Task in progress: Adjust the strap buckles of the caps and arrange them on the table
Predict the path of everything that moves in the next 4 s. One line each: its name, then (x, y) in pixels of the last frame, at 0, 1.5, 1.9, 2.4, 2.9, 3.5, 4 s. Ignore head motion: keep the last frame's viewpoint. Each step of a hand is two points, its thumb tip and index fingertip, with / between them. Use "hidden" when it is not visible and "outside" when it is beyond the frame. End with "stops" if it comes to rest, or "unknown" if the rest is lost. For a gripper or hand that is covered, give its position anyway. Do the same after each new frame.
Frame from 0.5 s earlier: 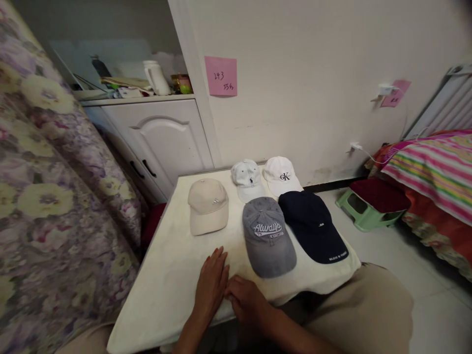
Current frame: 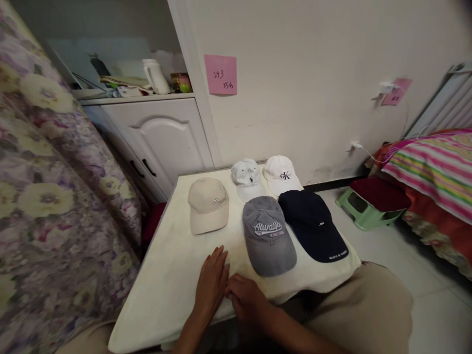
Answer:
left hand: (225, 266)/(228, 253) (226, 265)/(228, 252) (226, 266)/(228, 253) (230, 269)/(233, 256) (237, 267)/(244, 265) stops

